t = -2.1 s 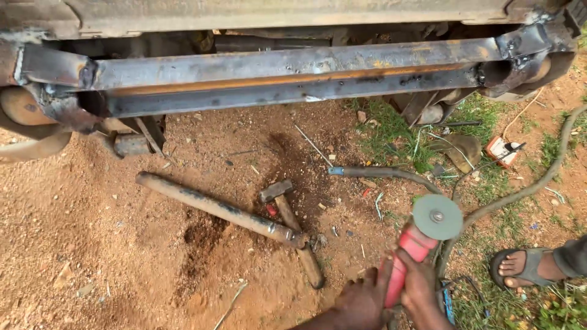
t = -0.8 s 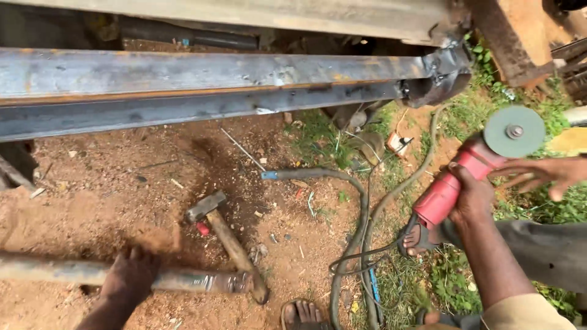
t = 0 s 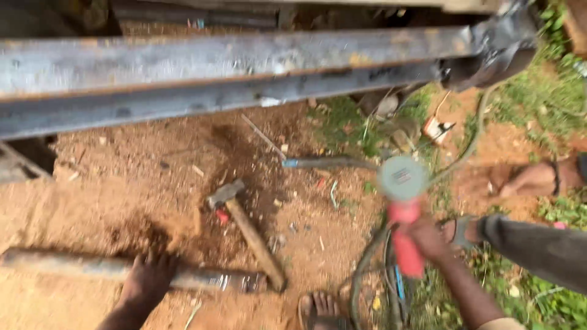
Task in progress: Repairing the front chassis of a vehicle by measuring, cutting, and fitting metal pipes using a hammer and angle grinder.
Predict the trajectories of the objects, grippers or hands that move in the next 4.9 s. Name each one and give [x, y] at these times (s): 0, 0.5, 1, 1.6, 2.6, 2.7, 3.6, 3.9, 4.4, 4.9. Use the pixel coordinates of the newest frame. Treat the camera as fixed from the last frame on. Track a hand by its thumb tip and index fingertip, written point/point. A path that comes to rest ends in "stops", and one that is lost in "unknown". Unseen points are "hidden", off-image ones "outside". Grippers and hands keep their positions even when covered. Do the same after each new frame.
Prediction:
red angle grinder: [405, 215] [351, 205] [356, 222] stops
rusty metal pipe: [136, 270] [133, 284] [137, 323] outside outside outside outside outside outside outside
wooden-handled hammer: [247, 231] [247, 231] [252, 234] [263, 229] [266, 247] [262, 252] [245, 230] [264, 228] [273, 194] [293, 229]
left hand: [166, 281]/[172, 252] [172, 299]/[165, 268] [155, 323]/[142, 296] outside outside outside outside outside outside outside
right hand: [391, 223]/[396, 204] [353, 223]/[354, 200] [272, 276]/[277, 257] [282, 270]/[273, 244] [273, 262]/[269, 226] [267, 272]/[260, 241] [265, 246]/[263, 231] [276, 236]/[275, 224] [271, 198]/[271, 185] [290, 259]/[287, 252]

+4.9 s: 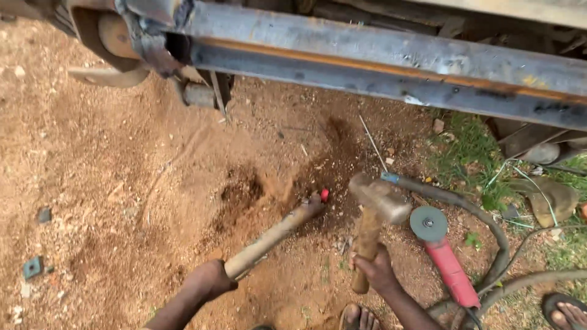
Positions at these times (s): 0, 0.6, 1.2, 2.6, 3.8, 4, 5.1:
rusty metal pipe: [231, 270] [231, 266] [233, 270] [236, 268] [247, 264] [238, 267] [232, 270]
wooden-handled hammer: [369, 234] [335, 226] [396, 238] [376, 218] [359, 231] [360, 228] [355, 261]
left hand: [233, 289]/[221, 279] [234, 289]/[225, 280] [235, 282]/[225, 274] [237, 297]/[234, 285] [247, 277]/[242, 264] [241, 283]/[237, 270] [235, 286]/[234, 271]
right hand: [355, 258]/[354, 251] [333, 241]/[335, 240] [354, 242]/[356, 235] [374, 243]/[383, 241] [354, 230]/[357, 216] [363, 265]/[367, 255] [354, 280]/[359, 278]

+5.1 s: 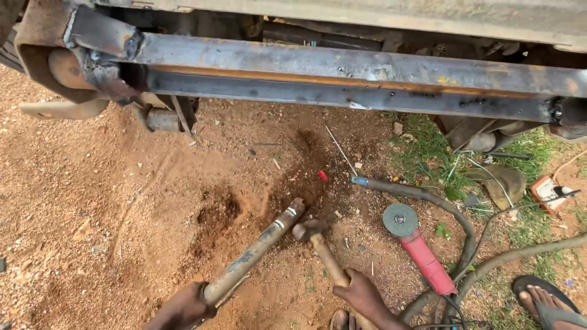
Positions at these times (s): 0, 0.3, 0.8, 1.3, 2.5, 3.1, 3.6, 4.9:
rusty metal pipe: [210, 295] [168, 298] [164, 307] [281, 182] [331, 110] [289, 156] [283, 154] [281, 192]
wooden-handled hammer: [333, 268] [323, 271] [310, 220] stops
left hand: [214, 312]/[213, 296] [176, 311]/[170, 280] [168, 316]/[164, 289] [260, 195]/[266, 151] [277, 128]/[306, 86] [262, 163]/[269, 131] [251, 158]/[254, 129] [242, 207]/[260, 178]
right hand: [333, 287]/[338, 284] [318, 285]/[326, 270] [297, 267]/[291, 252] [470, 155]/[429, 158] [467, 109]/[458, 102] [419, 146]/[419, 134] [416, 147]/[401, 149] [329, 239]/[335, 223]

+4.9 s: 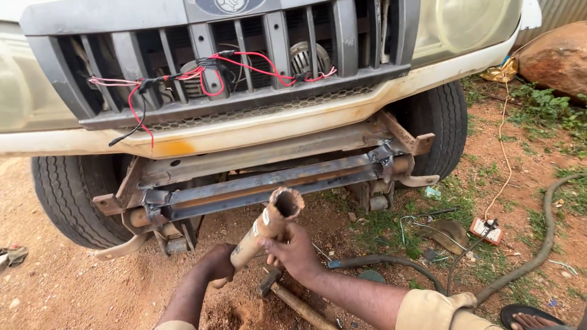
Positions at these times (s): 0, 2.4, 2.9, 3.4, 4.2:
red angle grinder: [383, 293] [383, 293] [387, 291] [381, 294] [342, 301]
rusty metal pipe: [248, 248] outside [234, 318] outside outside
wooden-handled hammer: [297, 306] [305, 297] [294, 291] stops
left hand: [231, 279]/[242, 258] outside/[213, 318] [253, 318]/[249, 301] outside/[239, 321] outside/[237, 328]
right hand: [260, 243]/[265, 239] outside/[342, 329] [393, 306]/[400, 284] [380, 309]/[388, 296] [348, 315]/[344, 306]

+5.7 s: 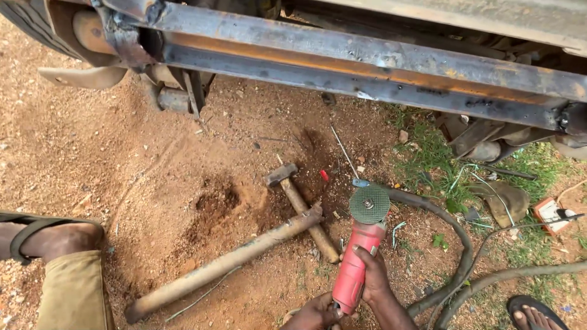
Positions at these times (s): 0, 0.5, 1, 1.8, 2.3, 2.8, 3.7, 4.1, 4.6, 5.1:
red angle grinder: [361, 248] [361, 244] [356, 246] [351, 241] [349, 240] [350, 240] [352, 242] stops
left hand: [344, 316]/[349, 300] [287, 267]/[280, 242] [251, 253]/[246, 240] [247, 255]/[245, 239] [249, 253]/[245, 238] [246, 254]/[244, 234] [245, 251]/[242, 238] [253, 254]/[244, 235] stops
right hand: [357, 249]/[353, 245] [355, 252]/[357, 242] [355, 255]/[359, 241] [348, 246]/[355, 232] [350, 246]/[356, 233] [351, 246]/[355, 234] [342, 247]/[347, 231] [343, 247]/[349, 235] [345, 250]/[350, 236] [346, 251]/[354, 239]

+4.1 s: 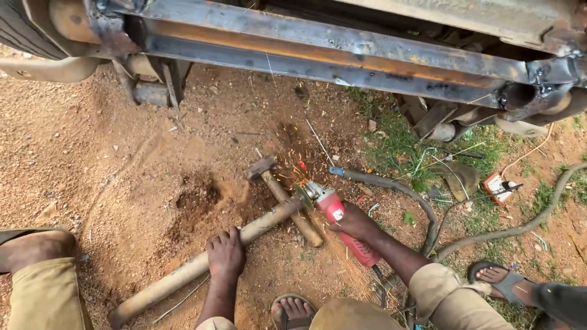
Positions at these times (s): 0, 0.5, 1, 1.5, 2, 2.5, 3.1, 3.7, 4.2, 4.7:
right hand: [329, 228]/[334, 216] [331, 230]/[334, 217] [332, 231]/[338, 220] [334, 231]/[339, 218] [332, 231]/[337, 220] [333, 232]/[336, 223] [334, 233]/[339, 222] stops

